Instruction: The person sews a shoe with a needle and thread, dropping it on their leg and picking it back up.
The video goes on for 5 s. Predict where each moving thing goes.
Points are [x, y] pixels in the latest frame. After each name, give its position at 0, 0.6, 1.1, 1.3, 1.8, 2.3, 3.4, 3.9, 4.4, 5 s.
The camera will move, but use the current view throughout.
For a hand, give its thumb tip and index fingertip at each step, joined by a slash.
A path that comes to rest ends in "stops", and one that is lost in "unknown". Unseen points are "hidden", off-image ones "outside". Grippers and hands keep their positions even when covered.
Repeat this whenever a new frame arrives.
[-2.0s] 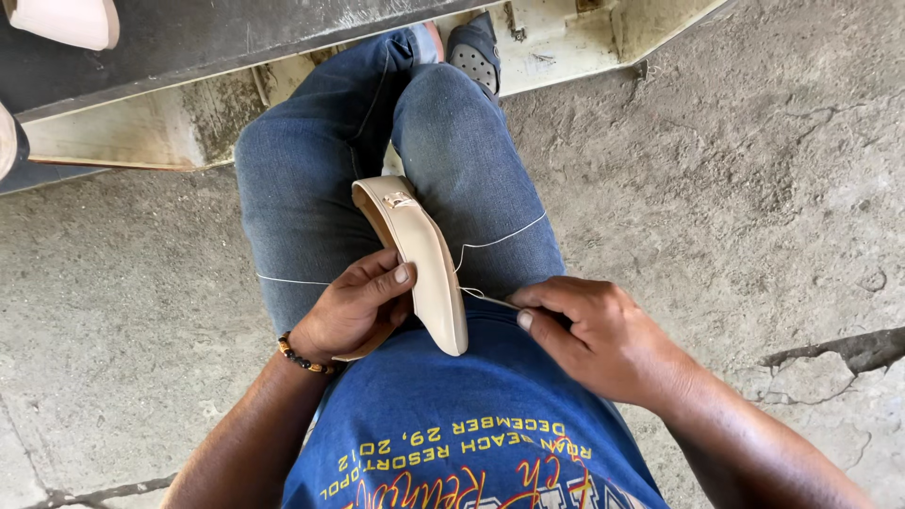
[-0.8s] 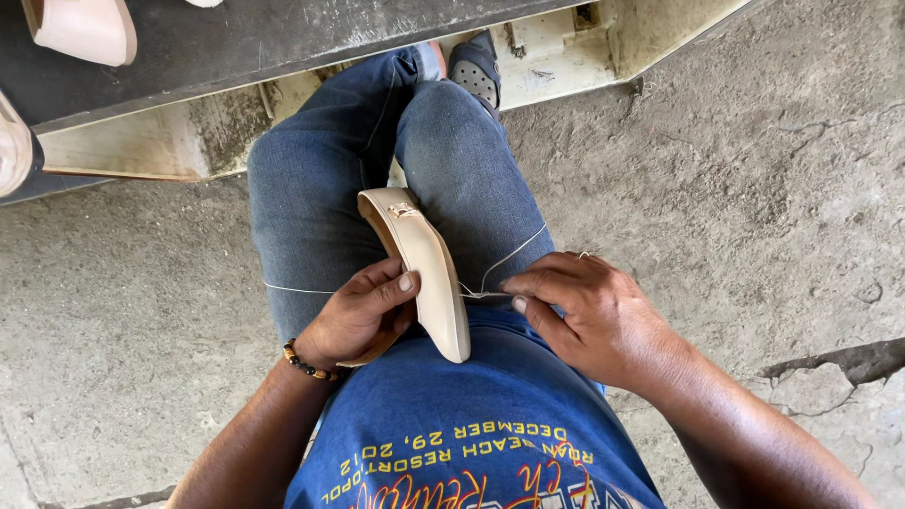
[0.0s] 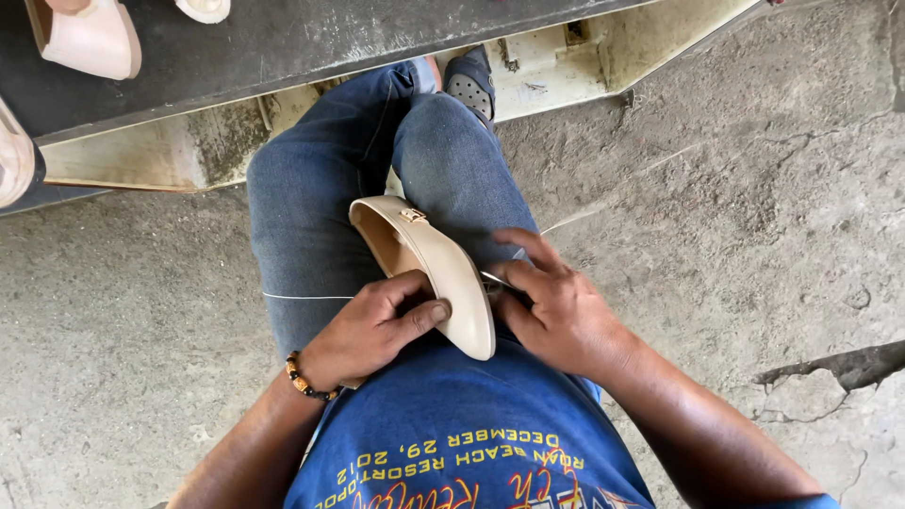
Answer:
sewing awl needle: [493, 279] [497, 292] [572, 225] [584, 258] [484, 327] [486, 331] [472, 329] [528, 282] [527, 284] [517, 287]
white thread: [552, 229] [413, 290] [503, 281] [504, 263] [478, 303] [478, 303] [478, 303] [397, 275] [275, 285] [314, 280]
left hand: [446, 306]/[438, 314] [398, 290]/[361, 300] [383, 275]/[376, 252] [455, 316]/[466, 295] [438, 350]/[452, 323] [437, 347]/[452, 323] [468, 349]/[453, 343] [366, 283]/[365, 277] [418, 274]/[438, 273] [464, 299]/[478, 286]
right hand: [500, 297]/[488, 276] [468, 318]/[504, 304] [570, 244]/[565, 233] [552, 265]/[532, 259] [509, 346]/[477, 313] [514, 349]/[480, 320] [486, 336]/[463, 332] [539, 288]/[517, 275] [542, 284]/[519, 287] [529, 286]/[539, 293]

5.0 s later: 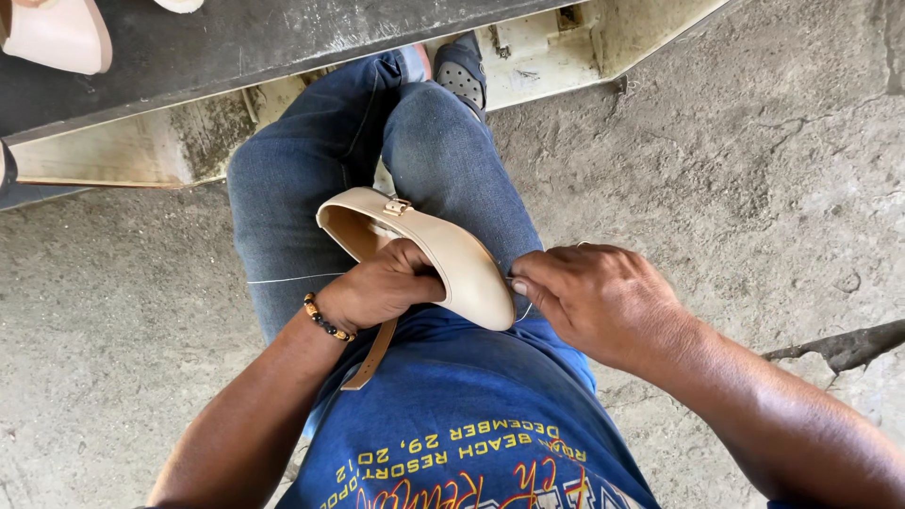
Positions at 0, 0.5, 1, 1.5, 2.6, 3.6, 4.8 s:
sewing awl needle: [512, 280] [510, 258] [504, 282] [504, 283] [501, 279] [490, 289] [505, 277]
white thread: [304, 277] [492, 259] [399, 259] [484, 271] [478, 269] stops
left hand: [459, 293]/[473, 279] [445, 262]/[448, 259] [374, 245]/[355, 263] [417, 285]/[419, 262] [430, 287]/[429, 243] [424, 265]/[426, 235] [430, 270]/[433, 245]
right hand: [524, 280]/[535, 286] [523, 256]/[532, 296] [464, 322]/[491, 300] [523, 289]/[512, 282] [518, 288]/[501, 275] [499, 297]/[489, 287] [519, 301]/[505, 295]

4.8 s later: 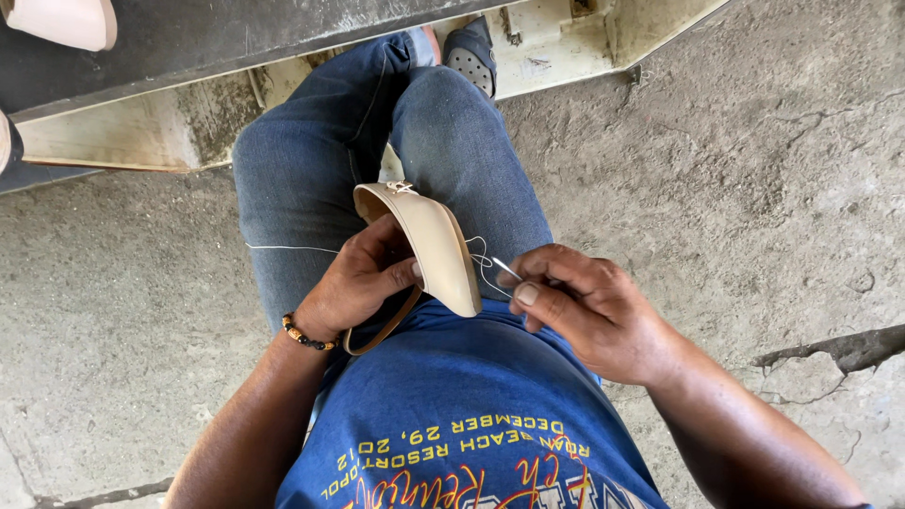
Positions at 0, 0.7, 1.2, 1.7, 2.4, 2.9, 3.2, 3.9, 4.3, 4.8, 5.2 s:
beige shoe with buckle strap: [427, 246] [423, 262] stops
sewing awl needle: [509, 270] [501, 313] [499, 313] [498, 292] [490, 292] [488, 292] [487, 300] [479, 290] [484, 299] [489, 283] [486, 297]
white thread: [479, 257] [474, 283] [473, 282] [471, 281] [469, 283] [468, 282] [470, 280] [462, 274] [466, 281] [468, 280] [469, 289]
left hand: [432, 261]/[436, 235] [429, 314]/[447, 279] [429, 313]/[449, 271] [437, 312]/[446, 278] [437, 311]/[447, 277] [436, 311]/[446, 275] [437, 311]/[446, 277] [439, 297]/[447, 266] [441, 304]/[448, 270] [436, 317]/[442, 275] [439, 317]/[444, 276]
right hand: [522, 294]/[509, 289] [523, 329]/[508, 309] [522, 328]/[508, 310] [519, 307]/[499, 289] [506, 296]/[489, 285] [505, 297]/[489, 285] [507, 302]/[490, 293] [494, 295]/[481, 286] [506, 308]/[488, 308] [507, 289]/[492, 277] [505, 300]/[485, 292]

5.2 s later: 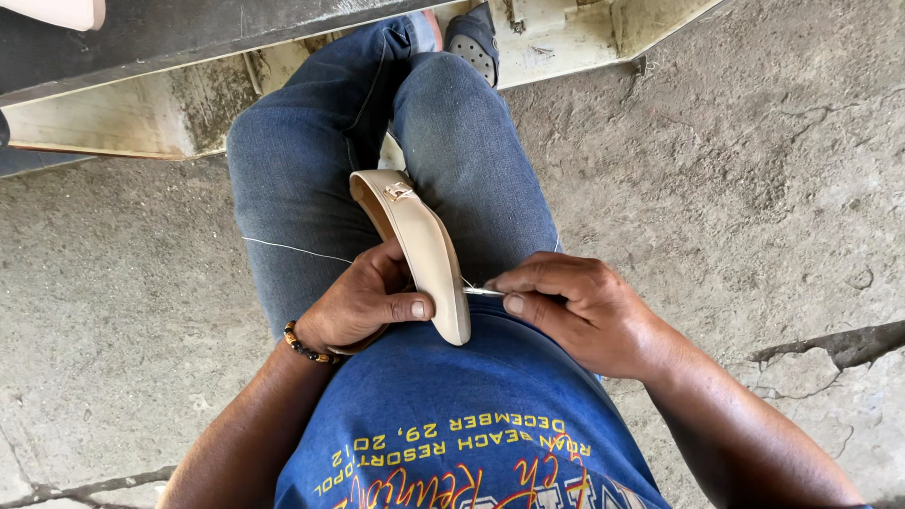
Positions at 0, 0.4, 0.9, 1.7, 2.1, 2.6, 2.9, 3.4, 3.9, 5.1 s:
beige shoe with buckle strap: [421, 253] [421, 254] [430, 229] [444, 222] [438, 225] [441, 222] [439, 224] [419, 206] stops
sewing awl needle: [486, 293] [489, 294] [506, 267] [533, 223] [529, 213] [518, 232] [525, 230] [559, 168] [488, 275] [479, 271]
white thread: [470, 284] [471, 284] [582, 229] [307, 245] [353, 274] [418, 237] [275, 243] [486, 187] [486, 208] [486, 208]
left hand: [438, 312]/[444, 270] [435, 311]/[441, 268] [444, 265]/[448, 223] [470, 255]/[448, 245] [323, 281]/[327, 314] [384, 241]/[351, 268] [414, 231]/[408, 246] [449, 264]/[454, 224] [433, 288]/[441, 253] [461, 289]/[458, 269]
right hand: [506, 295]/[486, 287] [514, 296]/[498, 290] outside [491, 280]/[542, 243] [484, 272]/[529, 217] [496, 242]/[533, 250] [492, 266]/[518, 237] [557, 171]/[545, 152] [510, 302]/[483, 262] [520, 298]/[477, 264]

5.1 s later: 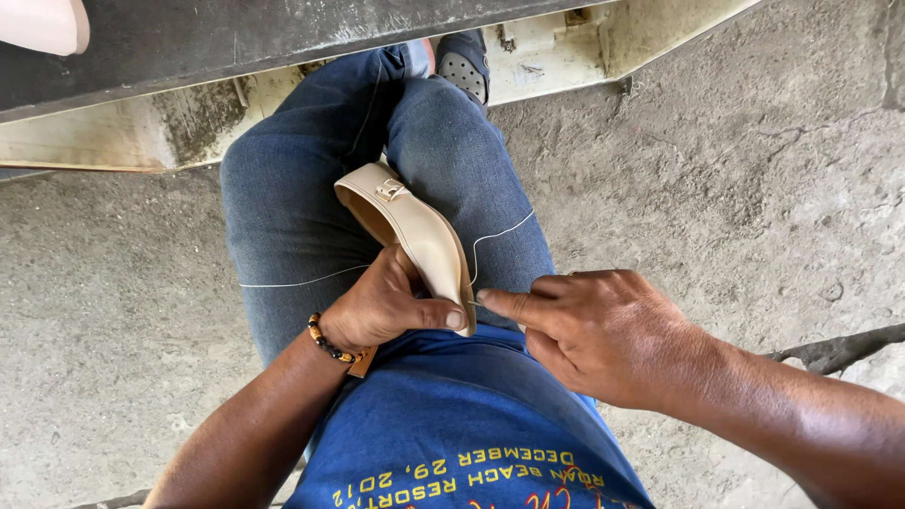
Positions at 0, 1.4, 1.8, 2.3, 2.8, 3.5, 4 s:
beige shoe with buckle strap: [420, 243] [434, 233] [435, 234] [439, 234] [436, 235] [431, 245] [430, 250]
sewing awl needle: [484, 303] [542, 241] [538, 247] [537, 253] [559, 227] [518, 252] [513, 267]
white thread: [488, 238] [364, 254] [518, 218] [516, 220] [513, 225] [367, 242] [513, 245]
left hand: [466, 321]/[462, 299] [291, 282]/[293, 265] [400, 262]/[424, 248] [453, 272]/[438, 281] [448, 251]/[452, 252] [297, 236]/[258, 280] [418, 282]/[419, 262]
right hand: [525, 330]/[482, 295] [570, 248]/[538, 239] [557, 258]/[534, 243] [558, 264]/[552, 252] [522, 263]/[579, 251] [478, 303]/[519, 293] [542, 276]/[523, 261]

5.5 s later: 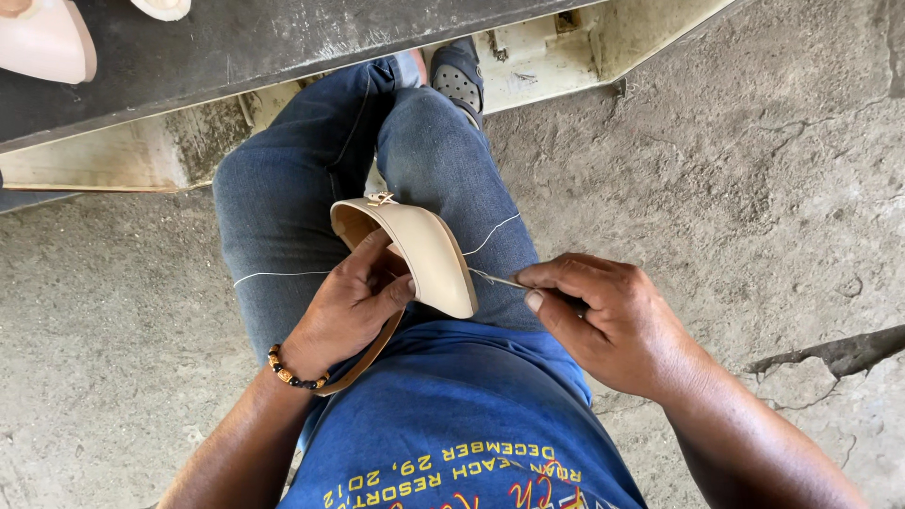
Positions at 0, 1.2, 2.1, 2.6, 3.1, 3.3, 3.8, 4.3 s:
sewing awl needle: [503, 281] [501, 295] [493, 290] [583, 290] [494, 275] [619, 285] [483, 289] [547, 280]
white thread: [481, 249] [483, 257] [485, 270] [499, 286] [477, 284] [496, 300] [404, 285] [510, 259]
left hand: [418, 282]/[419, 236] [416, 290]/[417, 252] [412, 296]/[411, 250] [412, 296]/[411, 251] [306, 348]/[295, 352] [411, 300]/[414, 280] [373, 285]/[337, 304] [451, 291]/[459, 287]
right hand: [532, 296]/[516, 282] [528, 305]/[508, 293] [519, 295]/[497, 285] [593, 310]/[570, 300] [489, 293]/[484, 274] [597, 313]/[575, 345] [462, 303]/[502, 301] [509, 307]/[524, 293]

